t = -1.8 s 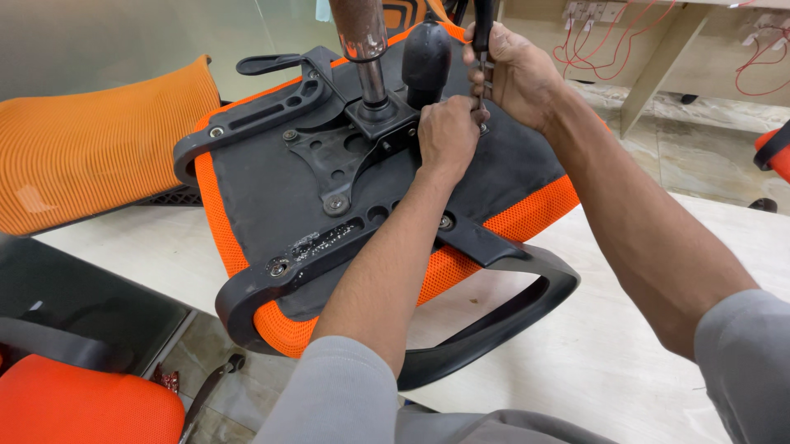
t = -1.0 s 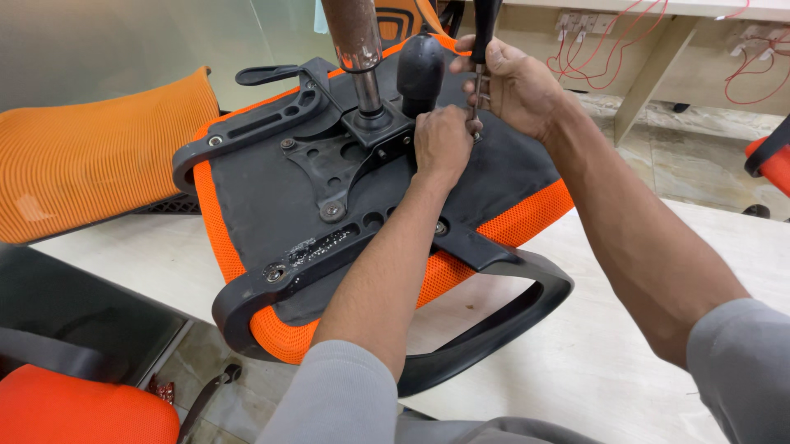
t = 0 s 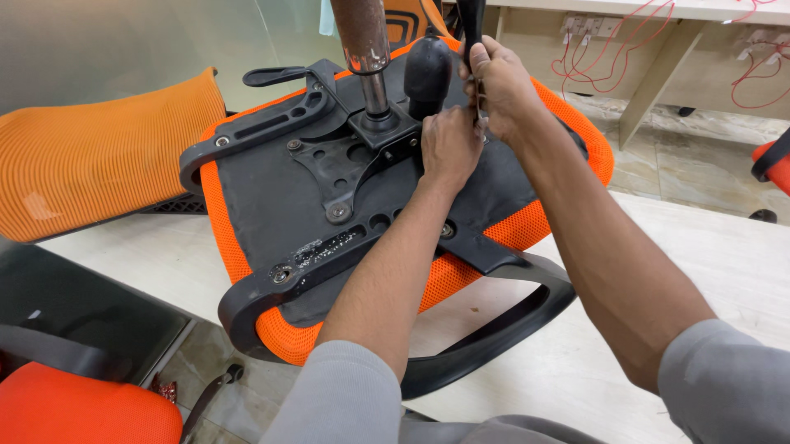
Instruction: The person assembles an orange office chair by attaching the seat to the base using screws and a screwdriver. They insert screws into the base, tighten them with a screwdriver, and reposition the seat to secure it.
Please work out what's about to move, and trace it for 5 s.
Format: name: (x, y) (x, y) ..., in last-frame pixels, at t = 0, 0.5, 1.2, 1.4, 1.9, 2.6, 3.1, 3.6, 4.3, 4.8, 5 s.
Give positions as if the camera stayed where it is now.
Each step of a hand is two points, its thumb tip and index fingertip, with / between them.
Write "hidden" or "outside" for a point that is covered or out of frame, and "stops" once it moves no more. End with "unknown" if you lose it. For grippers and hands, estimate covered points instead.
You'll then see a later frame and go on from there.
black-handled screwdriver: (474, 57) (478, 61) (486, 52) (480, 61) (483, 57) (478, 60) (491, 23) (486, 63) (480, 62) (487, 53) (489, 52)
right hand: (473, 45)/(466, 59) (490, 39)/(465, 45) (488, 36)/(473, 43) (490, 38)/(466, 47) (486, 41)/(473, 50) (477, 30)/(467, 44) (488, 28)/(472, 40) (456, 22)/(464, 35) (457, 11)/(471, 34) (455, 10)/(481, 38) (459, 9)/(488, 33)

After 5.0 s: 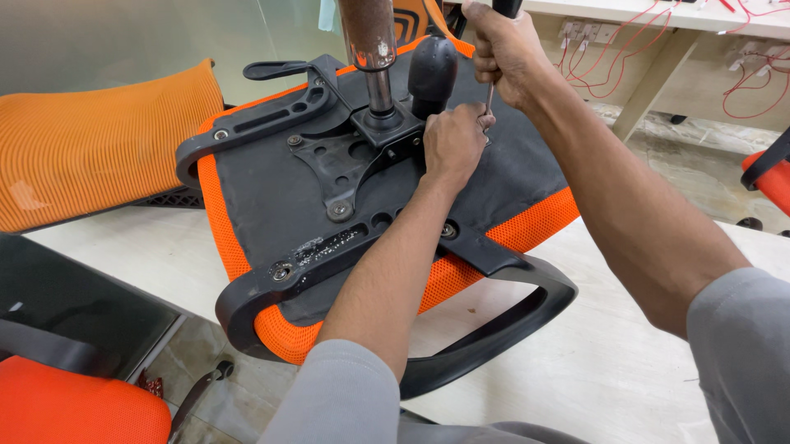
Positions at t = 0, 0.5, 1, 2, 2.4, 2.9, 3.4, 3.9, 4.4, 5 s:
right hand: (468, 7)/(497, 33) (478, 0)/(495, 36) (459, 5)/(473, 26) outside/(481, 16) outside/(486, 14) outside/(478, 21) (480, 48)/(474, 31) (487, 52)/(493, 40) stops

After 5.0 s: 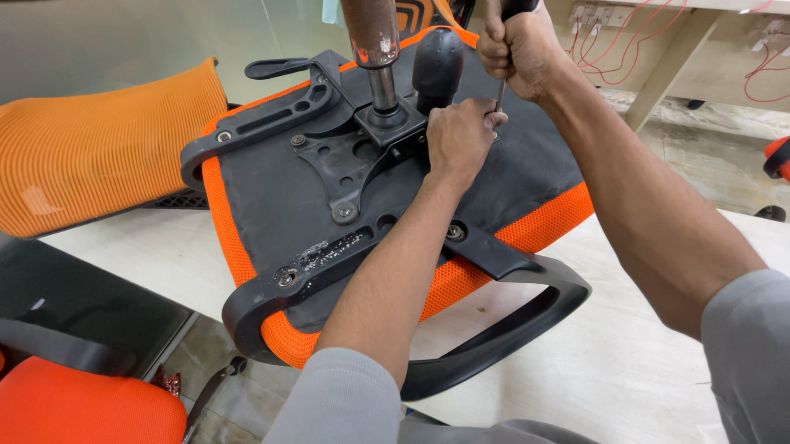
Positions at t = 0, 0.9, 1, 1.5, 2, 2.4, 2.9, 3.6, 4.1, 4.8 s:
black-handled screwdriver: (509, 52) (504, 54) (501, 52) (504, 45) (587, 50) (691, 160) outside outside stops
metal screw: (495, 136) (494, 136) (494, 136) (493, 135) (480, 131) (471, 127) stops
small pile of screws: hidden hidden hidden hidden hidden (728, 353) (728, 353) (728, 353) (732, 368) (744, 373)
left hand: (505, 110)/(500, 120) (501, 110)/(495, 120) (502, 111)/(495, 121) (503, 113)/(491, 123) (497, 125)/(494, 129) (604, 160)/(601, 157) (619, 400)/(625, 375) (674, 381)/(659, 330) (676, 362)/(678, 334) (688, 366)/(685, 353)
right hand: (496, 46)/(503, 33) (490, 44)/(493, 31) (486, 43)/(486, 28) (491, 35)/(484, 26) outside (684, 126)/(686, 132) outside outside (709, 370)/(723, 340) (768, 378)/(760, 357)

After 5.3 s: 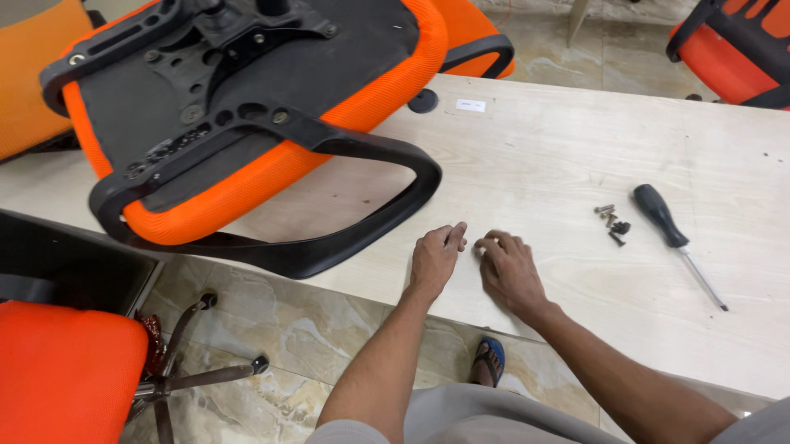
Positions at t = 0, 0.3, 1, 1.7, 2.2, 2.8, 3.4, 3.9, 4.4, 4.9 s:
orange chair seat with armrests and base: (235, 80) (235, 80) (245, 74) (233, 71) (230, 68) (232, 45) (219, 44) (217, 52) (228, 52) (221, 58)
left hand: (466, 225)/(461, 247) (334, 263)/(342, 270) (72, 189)/(137, 180) (116, 201)/(172, 188) (134, 176)/(178, 172) (93, 101)/(85, 105) (101, 102)/(81, 113) (82, 138)/(92, 150) (101, 72)/(132, 88) (90, 126)/(121, 134)
right hand: (486, 259)/(480, 245) (350, 271)/(345, 251) (258, 256)/(267, 248) (303, 234)/(329, 215) (287, 230)/(294, 212) (248, 214)/(269, 188) (249, 221)/(266, 184) (316, 231)/(336, 198) (283, 154)/(359, 154) (353, 120)/(400, 112)

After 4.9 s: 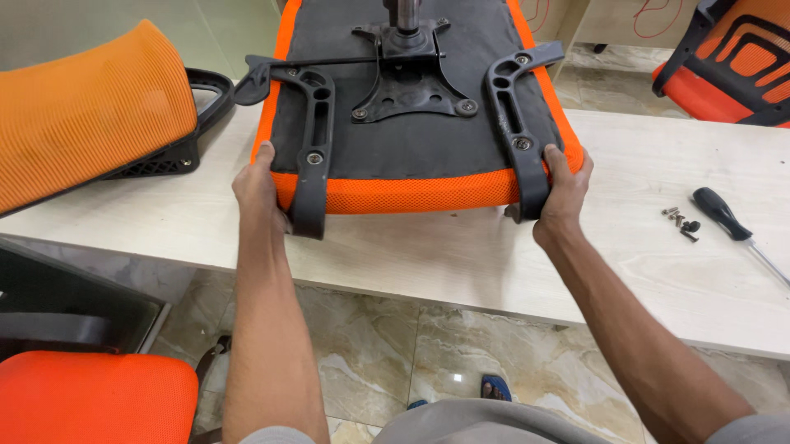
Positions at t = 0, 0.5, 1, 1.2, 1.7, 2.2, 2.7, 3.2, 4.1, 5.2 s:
orange chair seat with armrests and base: (411, 89) (432, 107) (432, 109) (439, 109) (445, 110) (439, 106) (395, 114) stops
dark screw with washer: hidden hidden hidden hidden hidden hidden hidden (674, 229) (688, 231) (507, 274)
left hand: (269, 145)/(279, 154) (343, 200)/(335, 220) (371, 212)/(352, 238) (375, 199)/(373, 209) (379, 199)/(371, 204) (381, 200)/(364, 213) (547, 218)/(533, 202) (674, 292)/(644, 266) (624, 281)/(602, 270) (497, 274)/(500, 267)
right hand: (551, 145)/(570, 140) (612, 121)/(602, 115) (629, 110)/(608, 114) (631, 130)/(620, 128) (619, 148)/(627, 138) (610, 140)/(614, 143) (614, 239)/(603, 237) (693, 248)/(698, 236) (685, 231)/(688, 221) (516, 284)/(503, 253)

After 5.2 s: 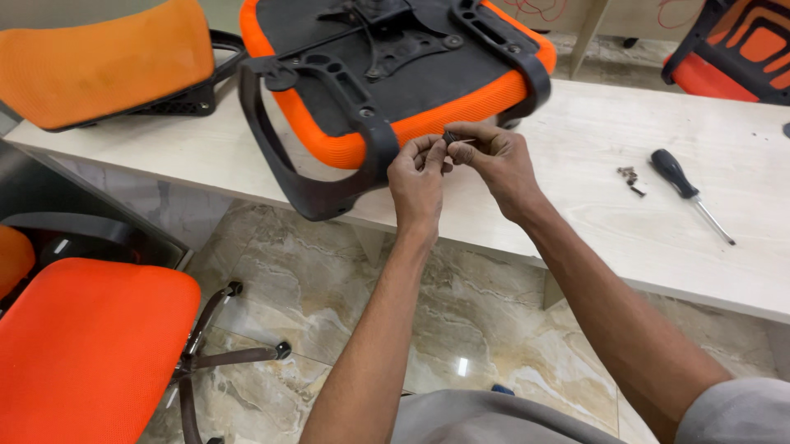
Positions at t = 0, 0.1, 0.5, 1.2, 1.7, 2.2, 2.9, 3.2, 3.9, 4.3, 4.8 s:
dark screw with washer: (447, 139) (413, 124) (314, 7) outside outside outside outside outside outside outside hidden
left hand: (441, 142)/(446, 141) (405, 129)/(410, 126) (247, 78)/(254, 74) outside (324, 2)/outside outside outside outside outside outside outside
right hand: (453, 148)/(449, 129) (421, 132)/(419, 114) (320, 10)/(323, 4) outside outside outside outside outside outside outside outside

